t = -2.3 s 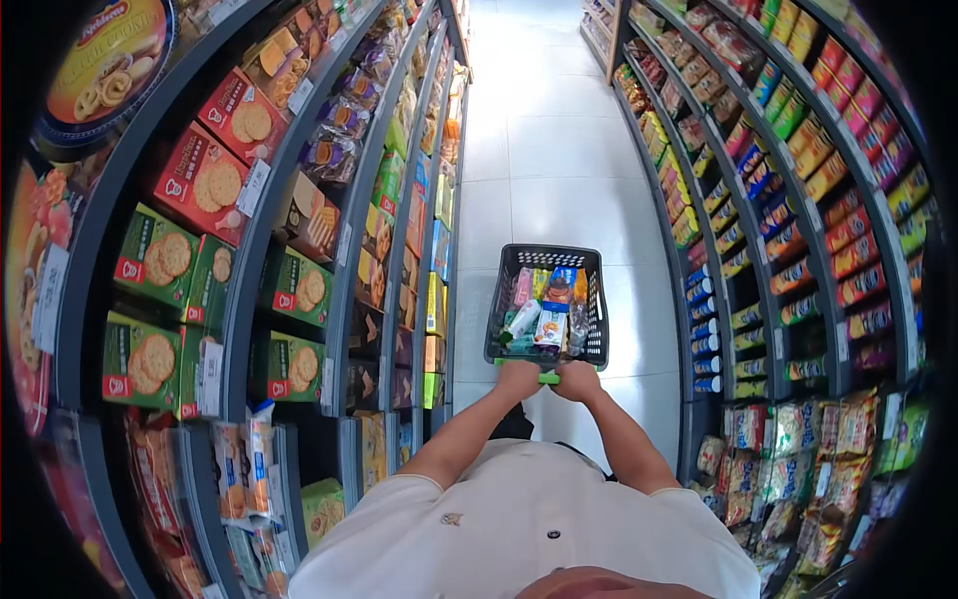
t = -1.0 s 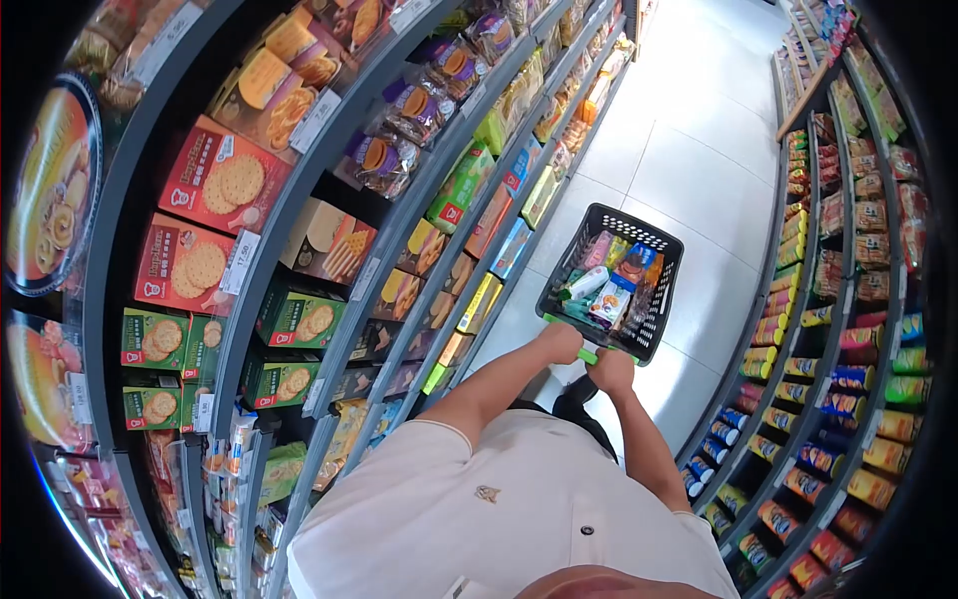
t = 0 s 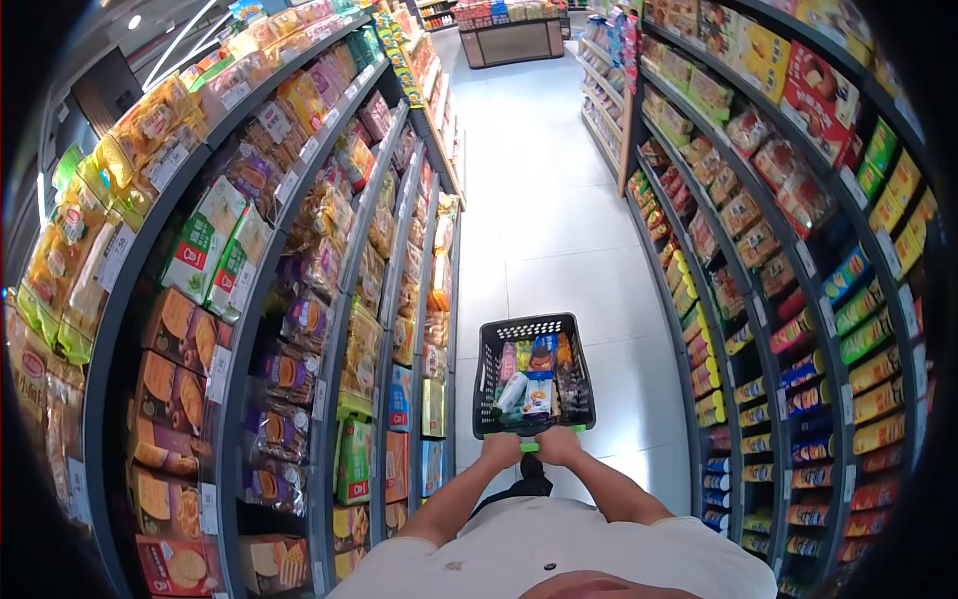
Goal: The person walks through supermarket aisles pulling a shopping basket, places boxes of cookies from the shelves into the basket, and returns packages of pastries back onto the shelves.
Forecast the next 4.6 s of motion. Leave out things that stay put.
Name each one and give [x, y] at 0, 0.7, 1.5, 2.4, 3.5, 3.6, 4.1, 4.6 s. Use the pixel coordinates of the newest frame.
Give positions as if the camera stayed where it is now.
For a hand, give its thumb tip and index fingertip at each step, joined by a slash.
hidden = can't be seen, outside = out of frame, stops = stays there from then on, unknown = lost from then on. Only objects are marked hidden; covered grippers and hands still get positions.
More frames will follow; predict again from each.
black shopping basket with green handle: [531, 379] [522, 313] [516, 257] [505, 213] [503, 184] [502, 180] [499, 165] [500, 161]
left hand: [520, 450]/[515, 448] [506, 356]/[505, 358] [514, 279]/[505, 279] [499, 220]/[497, 220] [491, 179]/[490, 181] [491, 174]/[489, 176] [489, 156]/[487, 158] [492, 145]/[484, 144]
right hand: [536, 451]/[542, 447] [528, 355]/[529, 353] [522, 271]/[525, 272] [511, 215]/[516, 214] [502, 174]/[507, 176] [501, 170]/[506, 171] [496, 153]/[502, 153] [512, 159]/[520, 161]

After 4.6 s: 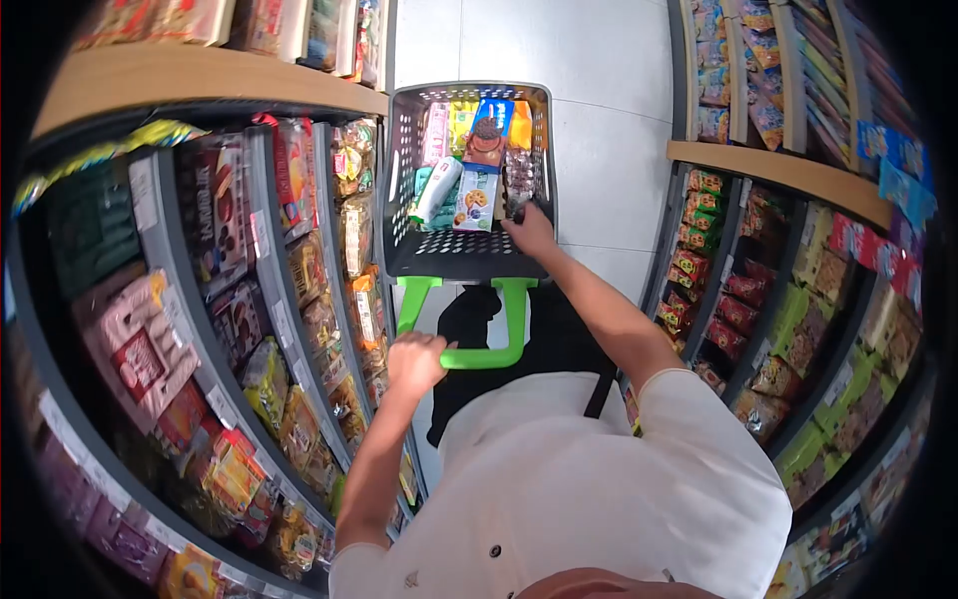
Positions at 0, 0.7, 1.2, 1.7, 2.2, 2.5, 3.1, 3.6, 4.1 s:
black shopping basket with green handle: [470, 183] [469, 174] [467, 158] stops
white and maroon pastry bag with gathered top: [521, 183] [517, 165] [523, 175] [527, 153] [458, 192] [424, 241] [499, 224] [440, 369] [348, 391]
left hand: [454, 348]/[435, 355] [449, 323]/[433, 333] [452, 324]/[436, 320] [361, 222]/[401, 193] [354, 289]/[389, 238] [351, 316]/[354, 283] [412, 324]/[387, 296] [365, 407]/[337, 315] [320, 448]/[299, 382]
right hand: [502, 222]/[520, 209] [517, 164]/[522, 163] [546, 180]/[542, 173] [696, 220]/[642, 148] [654, 165]/[574, 126] [485, 288]/[473, 233] [542, 288]/[543, 236] [504, 477]/[476, 431] [413, 474]/[360, 403]

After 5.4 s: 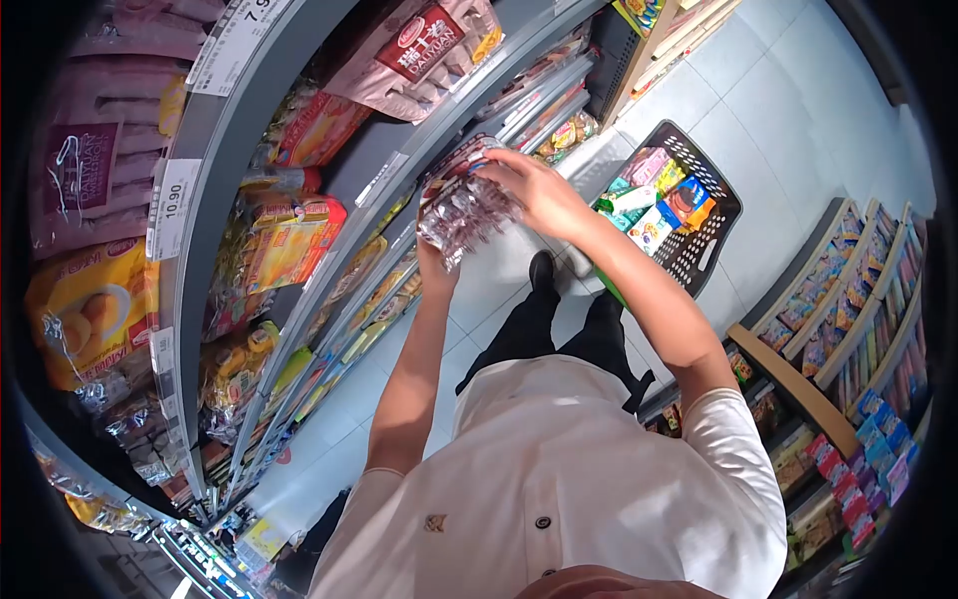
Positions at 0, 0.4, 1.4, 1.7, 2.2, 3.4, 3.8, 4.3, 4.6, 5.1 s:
white and maroon pastry bag with gathered top: [461, 202] [441, 173] [447, 161] [452, 154] stops
orange snack packet: [700, 214] [700, 214] [700, 214] [700, 214] [700, 214] [700, 214] [700, 214] [700, 208] [692, 216] [683, 236]
left hand: [458, 241]/[434, 210] [437, 195]/[416, 187] [430, 183]/[418, 185] [456, 166]/[443, 158] [634, 249]/[636, 237] [647, 284]/[651, 275] stops
right hand: [522, 199]/[487, 171] [473, 160]/[471, 121] [519, 178]/[514, 155] [571, 231]/[565, 218] [668, 263]/[667, 259] [668, 220]/[673, 224] [669, 209]/[673, 218] [692, 216]/[696, 226] [686, 229]/[685, 232] [672, 257]/[670, 259]

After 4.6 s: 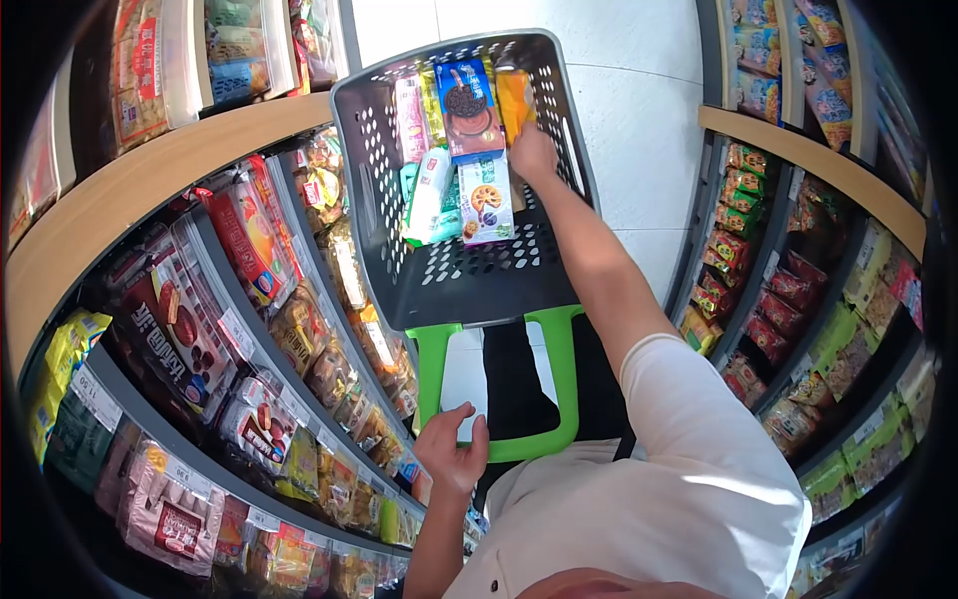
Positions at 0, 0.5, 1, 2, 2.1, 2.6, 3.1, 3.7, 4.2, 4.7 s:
orange snack packet: [515, 105] [532, 135] [514, 101] [500, 91] [509, 102] [518, 114] stops
white blueberry cookie box: [485, 198] [485, 198] [485, 198] [485, 198] [485, 198] [477, 187] [478, 185] [464, 204] [432, 147] [407, 121]
pale yellow Swiss roll package: [516, 192] [516, 192] [516, 192] [516, 192] [516, 192] [516, 192] [516, 192] [516, 192] [516, 192] [502, 171]
right hand: [521, 134]/[526, 134] [542, 183]/[544, 184] [509, 143]/[507, 139] [521, 131]/[521, 129] [526, 131]/[527, 133] [478, 214]/[500, 207] [479, 210]/[493, 206] [473, 232]/[475, 232] [452, 186]/[459, 175] [509, 198]/[522, 184]

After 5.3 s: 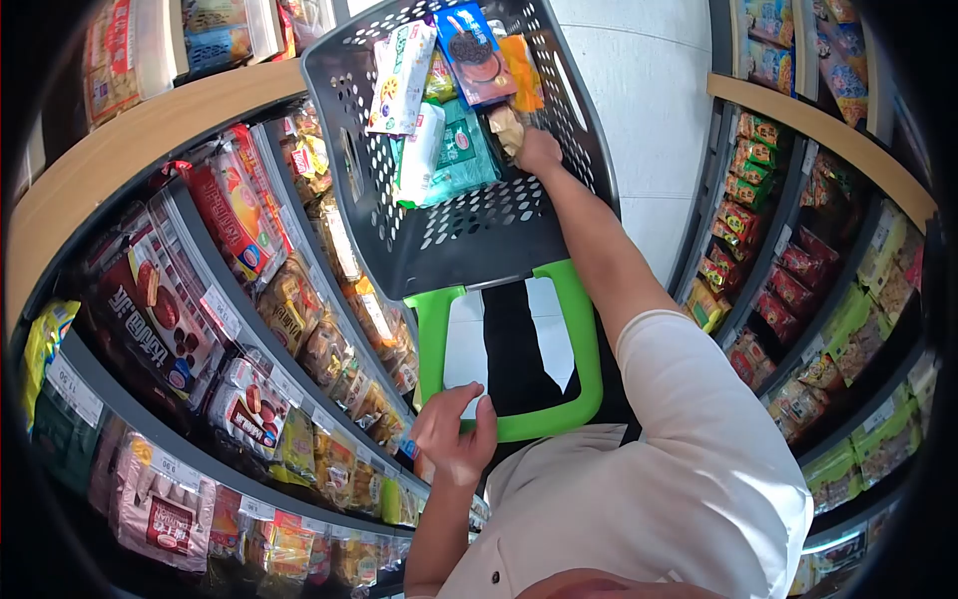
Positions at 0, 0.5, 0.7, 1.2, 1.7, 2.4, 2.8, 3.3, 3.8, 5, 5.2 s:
pale yellow Swiss roll package: [507, 130] [551, 190] [554, 238] outside outside hidden hidden hidden hidden hidden hidden
left hand: [479, 396]/[475, 390] [481, 401]/[470, 394] [481, 405]/[464, 391] [321, 525]/[319, 460] outside unknown
right hand: [515, 153]/[526, 140] [595, 220]/[597, 181] [647, 278]/[629, 230] [578, 577]/[559, 525] outside unknown

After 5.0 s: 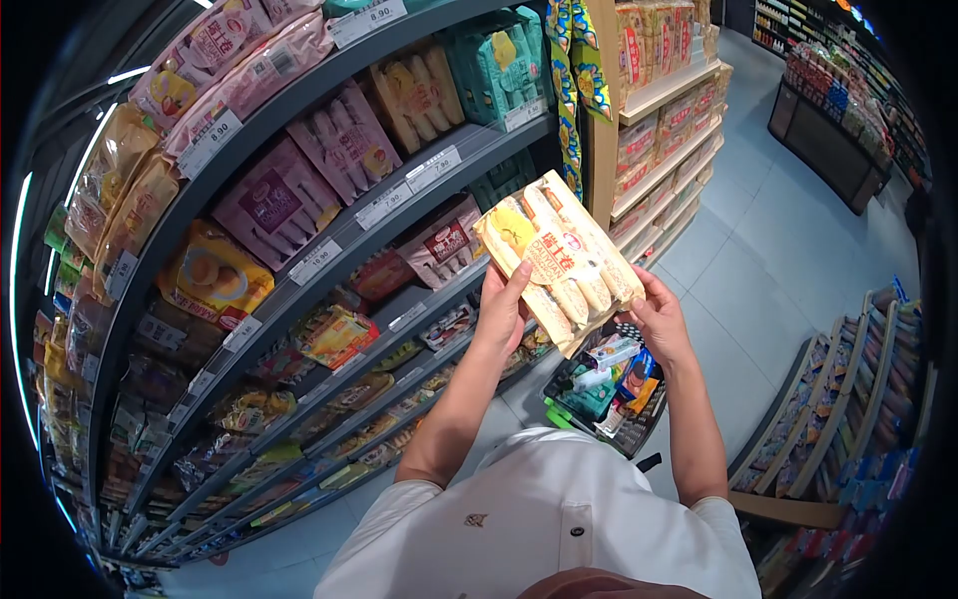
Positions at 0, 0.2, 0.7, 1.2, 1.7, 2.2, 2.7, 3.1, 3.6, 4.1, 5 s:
pale yellow Swiss roll package: [558, 261] [556, 261] [555, 255] [545, 249] [516, 214] [475, 204] [469, 195] [460, 186] [469, 191] [466, 187] [526, 204]
left hand: [528, 262]/[519, 238] [526, 264]/[517, 240] [532, 266]/[514, 236] [529, 264]/[505, 229] [510, 241]/[484, 205] [436, 209]/[442, 192] [438, 208]/[434, 187] [443, 212]/[421, 178] [453, 220]/[430, 185] [463, 219]/[439, 195] [517, 267]/[498, 235]
right hand: [632, 296]/[626, 267] [632, 302]/[624, 266] [619, 302]/[618, 266] [608, 293]/[606, 264] [581, 250]/[579, 226] [568, 206]/[548, 194] [542, 235]/[544, 192] [545, 230]/[538, 193] [556, 229]/[550, 205] [564, 215]/[568, 174] [576, 169]/[586, 114]

